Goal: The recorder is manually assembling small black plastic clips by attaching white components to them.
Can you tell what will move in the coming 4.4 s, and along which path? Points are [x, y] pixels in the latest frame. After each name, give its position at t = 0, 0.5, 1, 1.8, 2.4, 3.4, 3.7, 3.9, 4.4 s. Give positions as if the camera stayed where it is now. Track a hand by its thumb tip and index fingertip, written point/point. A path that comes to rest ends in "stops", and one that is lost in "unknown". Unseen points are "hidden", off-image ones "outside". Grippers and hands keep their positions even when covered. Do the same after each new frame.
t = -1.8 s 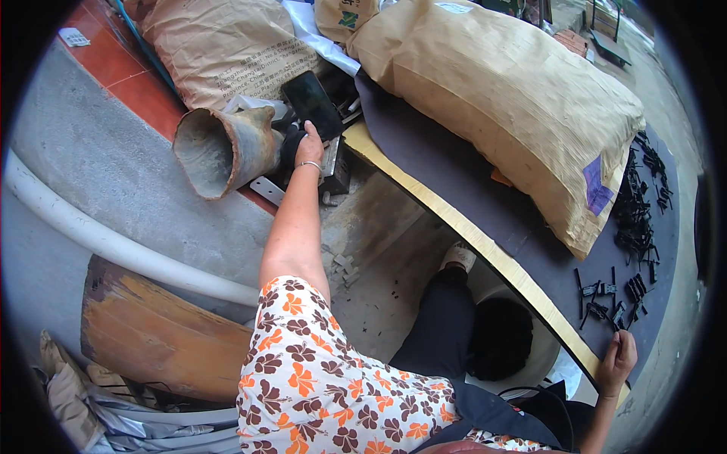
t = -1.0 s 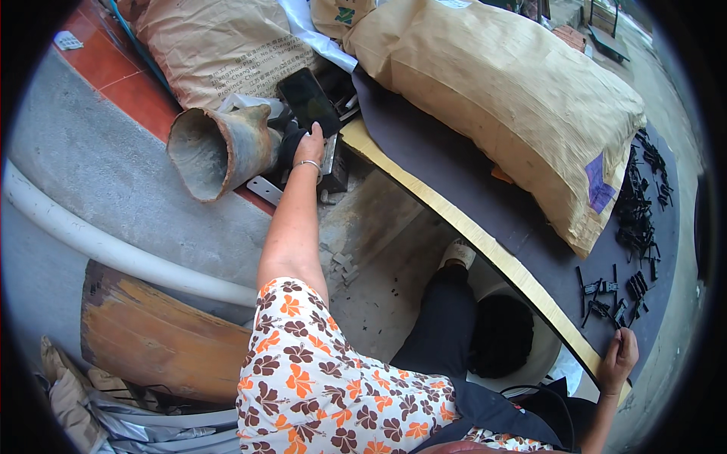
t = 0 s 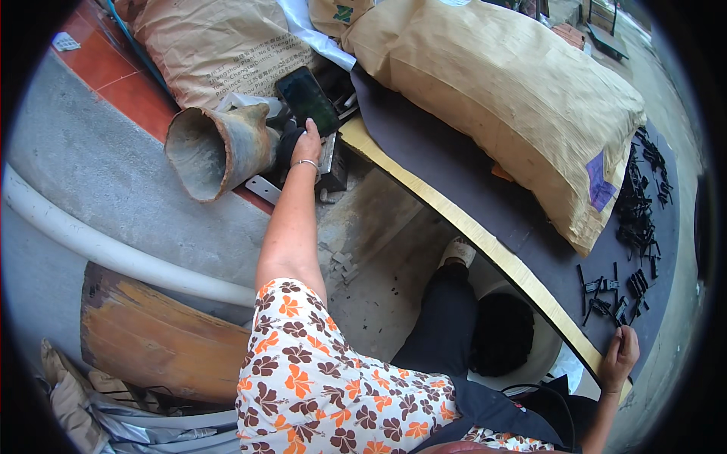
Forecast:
black plastic clip with prongs: [616, 321] [616, 322] [615, 321] [618, 318] [565, 329] [561, 361] [571, 362] [560, 349] [567, 353]
left hand: [308, 115]/[311, 139] [305, 110]/[310, 136] [308, 115]/[309, 137] [399, 219]/[397, 200] [551, 320]/[554, 292] [565, 350]/[565, 336] [563, 375]/[575, 357] [554, 357]/[563, 334] [560, 362]/[571, 349]
right hand: [620, 331]/[620, 332] [621, 331]/[620, 332] [620, 331]/[620, 331] [623, 329]/[624, 327] [567, 358]/[576, 362] [542, 378]/[559, 368] [566, 358]/[572, 368] [564, 355]/[563, 359] [565, 351]/[563, 362]

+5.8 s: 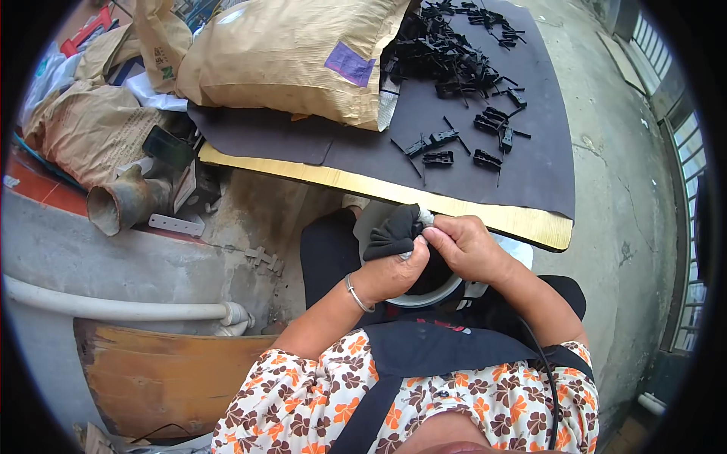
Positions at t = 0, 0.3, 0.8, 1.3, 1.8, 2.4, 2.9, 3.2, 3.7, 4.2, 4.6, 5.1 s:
small metal wrench: hidden hidden hidden [477, 217] [469, 221] [458, 220] [449, 220] hidden hidden hidden hidden hidden
black plastic clip with prongs: [487, 160] [487, 160] [447, 221] [443, 222] [445, 217] [440, 218] [413, 206] [435, 222] [418, 230] hidden hidden hidden
black plastic clip with prongs: [438, 159] [438, 159] [438, 159] [438, 159] [438, 159] [438, 159] [438, 159] [438, 159] [438, 159] [448, 164] [437, 222] [428, 216]
left hand: [421, 240]/[428, 224] [425, 245]/[424, 230] [434, 210]/[441, 196] [434, 215]/[437, 192] [443, 230]/[447, 199] [440, 235]/[442, 209] [417, 221]/[419, 196] [441, 238]/[445, 226] [419, 239]/[421, 224] [418, 211]/[421, 199] [434, 229]/[442, 190] [429, 226]/[433, 198]
right hand: [427, 233]/[437, 240] [485, 174]/[494, 171] [455, 223]/[453, 201] [459, 220]/[462, 215] [446, 226]/[455, 229] [441, 217]/[450, 227] [448, 227]/[446, 221] [447, 230]/[457, 226] [425, 234]/[436, 239] [459, 170]/[462, 155] [452, 229]/[447, 207] [441, 214]/[452, 213]

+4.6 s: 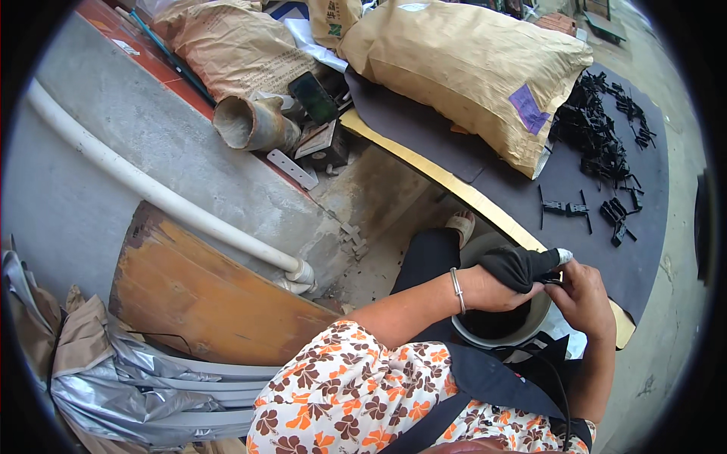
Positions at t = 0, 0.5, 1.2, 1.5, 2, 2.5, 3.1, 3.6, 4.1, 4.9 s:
black plastic clip with prongs: [551, 278] [546, 270] [547, 271] [532, 261] [531, 258] [535, 271] [533, 268] hidden hidden hidden
black plastic clip with prongs: [552, 208] [552, 208] [552, 208] [552, 208] [552, 208] [552, 208] [552, 208] [552, 208] [524, 232] [533, 258]
left hand: [542, 283]/[563, 253] [539, 279]/[550, 257] [535, 279]/[544, 261] [522, 273]/[529, 253] [526, 271]/[530, 247] [530, 279]/[539, 267] [526, 278]/[531, 266] [517, 268]/[521, 258] [511, 229]/[527, 233] [528, 272]/[535, 253]
right hand: [550, 290]/[556, 269] [551, 273]/[559, 276] [543, 271]/[547, 283] [531, 266]/[528, 281] [532, 266]/[528, 277] [536, 285]/[543, 280] [533, 275]/[536, 286] [535, 231]/[551, 234] [532, 263]/[535, 259] [535, 267]/[538, 275]

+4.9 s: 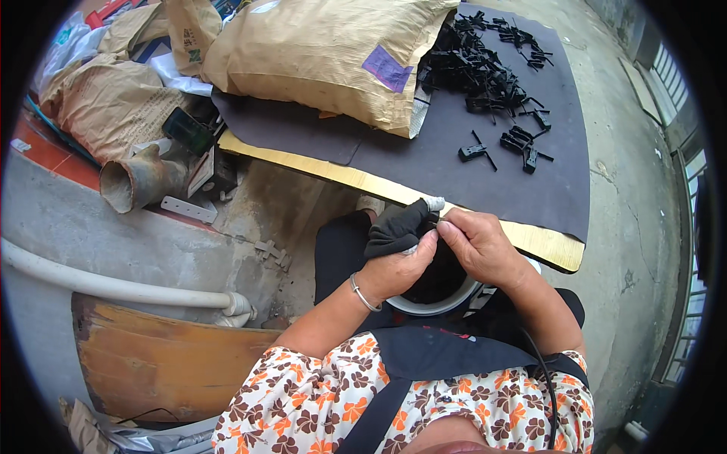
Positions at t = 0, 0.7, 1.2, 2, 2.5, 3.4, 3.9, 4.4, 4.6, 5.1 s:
small metal wrench: hidden hidden hidden hidden [465, 206] [461, 222] [458, 232] [463, 230] [467, 241] [446, 234]
black plastic clip with prongs: [473, 151] [473, 151] [473, 151] [473, 151] [439, 198] [442, 224] [427, 214] [435, 229] [438, 227] [437, 233]
left hand: [436, 233]/[438, 211] [432, 223]/[432, 202] [437, 239]/[447, 223] [435, 235]/[438, 218] [436, 213]/[427, 179] [439, 234]/[443, 207] [430, 221]/[430, 194] [434, 238]/[445, 221] [433, 233]/[443, 216] [436, 244]/[446, 231]
right hand: [441, 226]/[450, 232] [444, 236]/[446, 231] [442, 238]/[457, 228] [489, 173]/[499, 169] [458, 219]/[462, 227] [443, 224]/[445, 232] [456, 232]/[451, 222] [454, 247]/[462, 233] [455, 254]/[462, 249] [450, 237]/[459, 243]

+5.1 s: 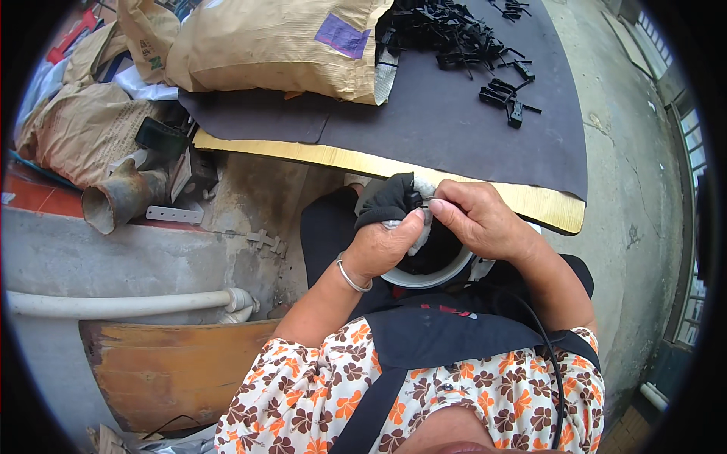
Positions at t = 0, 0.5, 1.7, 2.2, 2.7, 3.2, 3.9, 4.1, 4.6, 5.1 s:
small metal wrench: [429, 202] [477, 150] hidden [509, 146] [479, 148] hidden hidden hidden [455, 216] [466, 214]
black plastic clip with prongs: [515, 113] [515, 113] [488, 122] [490, 138] [465, 139] [460, 190] [442, 197] [442, 198] [418, 192] [430, 209]
bunch of black plastic clips: hidden [416, 17] [428, 18] [450, 86] [440, 88] stops
left hand: [420, 214]/[429, 199] [433, 214]/[435, 196] [440, 24]/[422, 30] [441, 100]/[437, 90] [457, 144]/[445, 104] [464, 202]/[472, 186] [440, 206]/[446, 173] [440, 208]/[441, 178] [423, 202]/[425, 168] [435, 222]/[443, 207]
right hand: [433, 205]/[446, 210] [471, 155]/[480, 158] [511, 138]/[515, 135] [505, 151]/[506, 160] [470, 150]/[473, 163] [458, 174]/[474, 181] [444, 192]/[447, 206] [450, 200]/[449, 209] [456, 217]/[448, 207] [450, 219]/[458, 218]

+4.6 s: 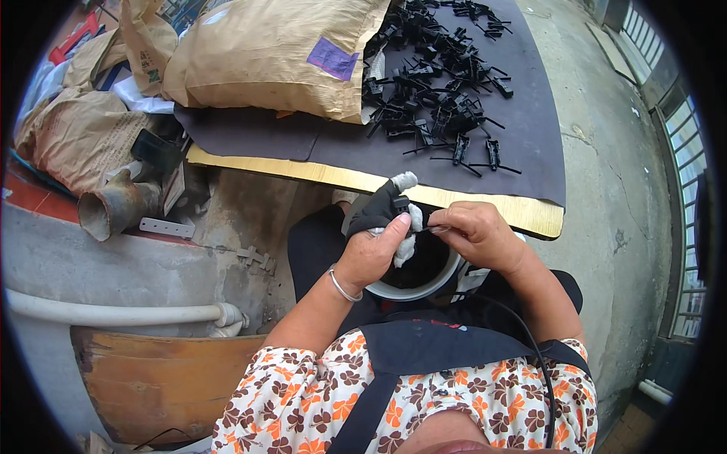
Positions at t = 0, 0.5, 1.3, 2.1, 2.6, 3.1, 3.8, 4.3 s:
small metal wrench: [438, 229] [448, 227] [464, 223] [425, 227] [429, 228] hidden hidden hidden
black plastic clip with prongs: [402, 208] [414, 223] hidden hidden hidden hidden hidden hidden
black plastic clip with prongs: hidden hidden hidden [418, 243] [413, 216] [421, 216] stops
left hand: [407, 217]/[409, 185] [419, 236]/[426, 221] [422, 249]/[425, 241] [406, 265]/[411, 243] [410, 229]/[420, 228] [420, 230]/[423, 206] [423, 224]/[422, 189] [430, 224]/[429, 191]
right hand: [439, 231]/[431, 221] [433, 233]/[441, 231] [466, 228]/[467, 233] [422, 242]/[422, 233] [417, 234]/[427, 232] [427, 222]/[437, 227] [434, 218]/[444, 230] [428, 213]/[431, 226]

